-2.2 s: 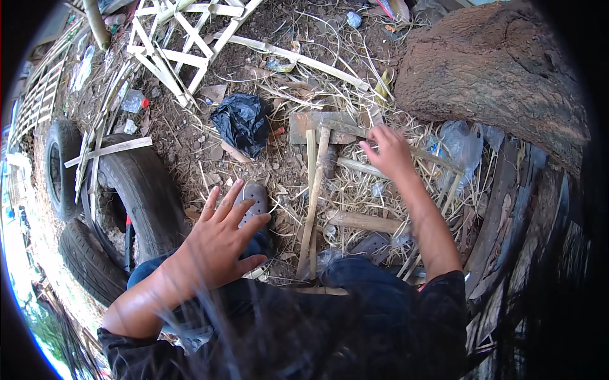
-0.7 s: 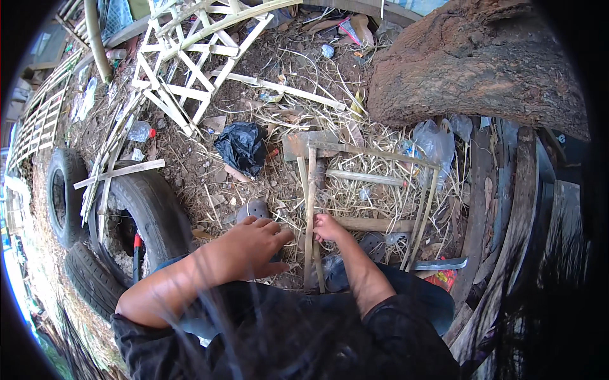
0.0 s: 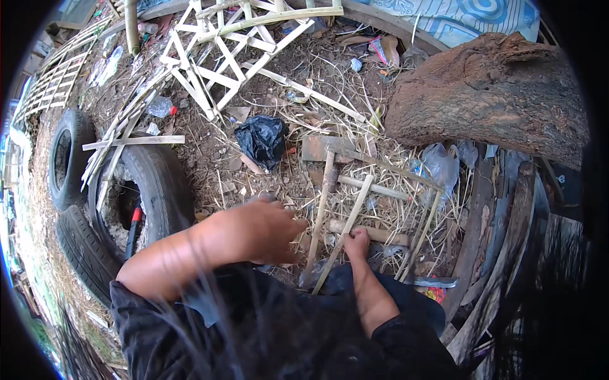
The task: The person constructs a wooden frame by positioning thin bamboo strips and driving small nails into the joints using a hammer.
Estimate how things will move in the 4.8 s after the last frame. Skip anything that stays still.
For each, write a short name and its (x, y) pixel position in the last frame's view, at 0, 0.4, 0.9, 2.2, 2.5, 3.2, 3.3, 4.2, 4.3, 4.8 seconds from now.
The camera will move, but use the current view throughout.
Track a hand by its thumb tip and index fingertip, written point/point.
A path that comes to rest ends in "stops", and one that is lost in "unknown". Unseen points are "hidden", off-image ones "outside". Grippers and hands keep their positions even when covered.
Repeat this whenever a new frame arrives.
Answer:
left hand: (291, 257)/(296, 226) (181, 194)/(160, 164) (207, 197)/(200, 179) (202, 200)/(193, 175) (205, 198)/(197, 175) (258, 215)/(253, 193) (274, 218)/(272, 196) (352, 141)/(354, 133) (352, 143)/(354, 135) (350, 146)/(349, 142)
right hand: (349, 234)/(354, 232) (298, 175)/(300, 167) (277, 160)/(277, 159) (278, 167)/(280, 166) (279, 161)/(279, 163) (317, 173)/(321, 183) (337, 166)/(339, 175) (359, 138)/(361, 138) (358, 140)/(360, 138) (376, 144)/(377, 141)

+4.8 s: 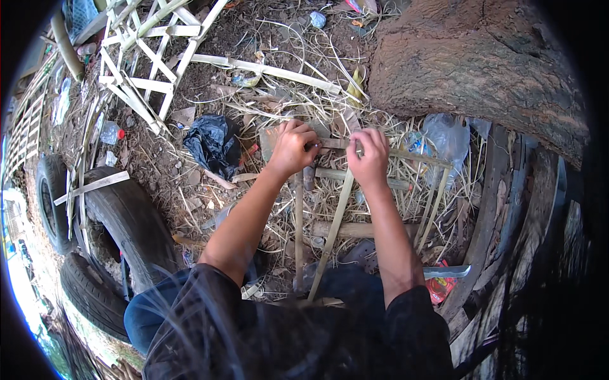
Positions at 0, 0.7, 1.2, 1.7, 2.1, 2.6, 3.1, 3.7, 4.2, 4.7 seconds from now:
bamboo strip frame: (390, 152) (376, 148) (378, 148) (378, 148) (379, 148) (378, 150) (382, 150) (378, 147) (381, 147) (364, 141)
small nail: hidden (316, 141) (321, 141) (324, 141) (322, 140) (320, 142) (326, 142) (339, 143) (336, 146) (312, 140)
left hand: (317, 148)/(315, 143) (316, 147)/(313, 141) (317, 151)/(315, 137) (320, 146)/(318, 140) (321, 147)/(320, 141) (319, 147)/(317, 142) (326, 145)/(323, 139) (336, 145)/(331, 143) (335, 147)/(327, 144) (320, 143)/(313, 139)
right hand: (356, 142)/(356, 139) (319, 142)/(321, 140) (322, 141)/(323, 139) (326, 140)/(327, 138) (324, 140)/(326, 139) (323, 142)/(325, 140) (331, 139)/(333, 138) (420, 306)/(433, 302) (453, 325)/(467, 335) (401, 258)/(414, 259)

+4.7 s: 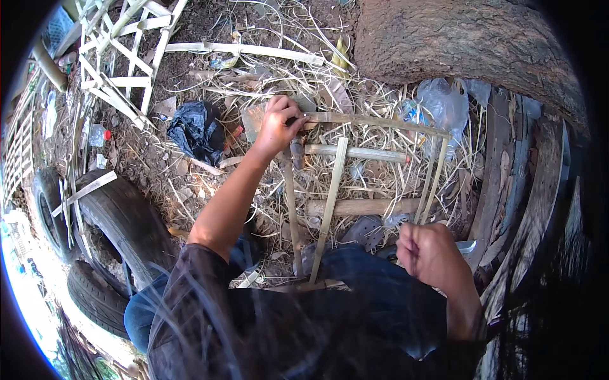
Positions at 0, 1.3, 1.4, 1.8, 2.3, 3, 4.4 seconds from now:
hammer with pale handle: (346, 152) (357, 162) (366, 168) (410, 190) (464, 185) (442, 129) (370, 138)
bamboo strip frame: (366, 120) (385, 126) (383, 125) (373, 125) stops
small nail: (304, 118) (323, 120) (322, 120) (315, 120) (317, 119) (319, 119) hidden
right hand: (403, 249)/(417, 251) (384, 175)/(391, 166) (393, 181)/(400, 173) (447, 220)/(452, 208) (484, 224)/(491, 215) (440, 178)/(447, 180) (382, 174)/(392, 171)

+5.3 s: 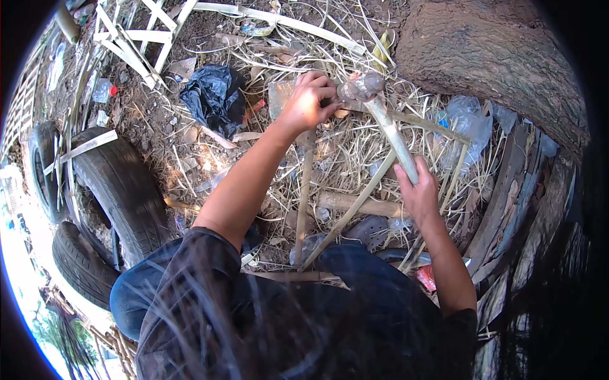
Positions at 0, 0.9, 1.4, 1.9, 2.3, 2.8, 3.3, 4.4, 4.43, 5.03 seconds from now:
hammer with pale handle: (384, 123) (378, 131) (392, 126) (422, 127) (431, 131) (427, 133) (419, 124) (378, 65) (377, 66) (355, 70)
bamboo strip frame: (400, 116) (392, 113) (402, 116) (397, 111) (408, 112) (408, 112) (408, 112) (402, 114) (401, 114) (386, 103)
left hand: (336, 108)/(332, 100) (330, 107)/(330, 96) (339, 106)/(338, 80) (347, 99)/(342, 86) (366, 88)/(357, 80) (371, 90)/(361, 79) (324, 66)/(322, 70) (323, 106)/(317, 101) (322, 106)/(316, 101) (270, 73)/(269, 71)
right hand: (396, 166)/(406, 165) (394, 169)/(404, 167) (402, 169)/(408, 158) (424, 168)/(425, 168) (432, 171)/(435, 171) (431, 171)/(434, 171) (418, 165)/(420, 165) (362, 112)/(369, 111) (361, 112)/(369, 111) (364, 112)/(373, 105)

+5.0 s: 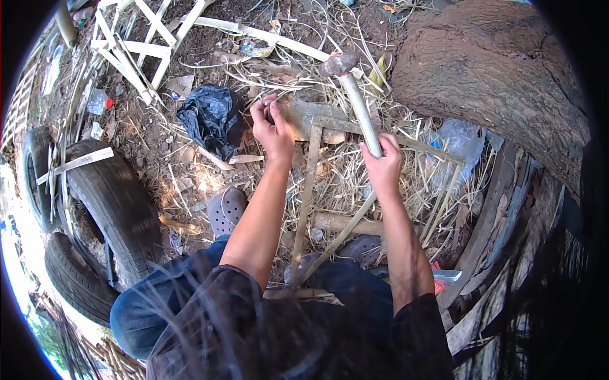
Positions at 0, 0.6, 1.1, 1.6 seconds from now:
hammer with pale handle: (357, 103) (339, 97) (326, 111) (338, 108)
bamboo strip frame: (396, 139) (396, 139) (379, 153) (387, 153)
flat stone slab: (312, 121) (313, 107) stops
left hand: (273, 103)/(272, 101) (290, 51)/(284, 53) (298, 131)/(293, 130) (318, 149)/(319, 144)
right hand: (364, 145)/(372, 138) (343, 146)/(352, 135) (338, 153)/(346, 143) (346, 151)/(355, 141)

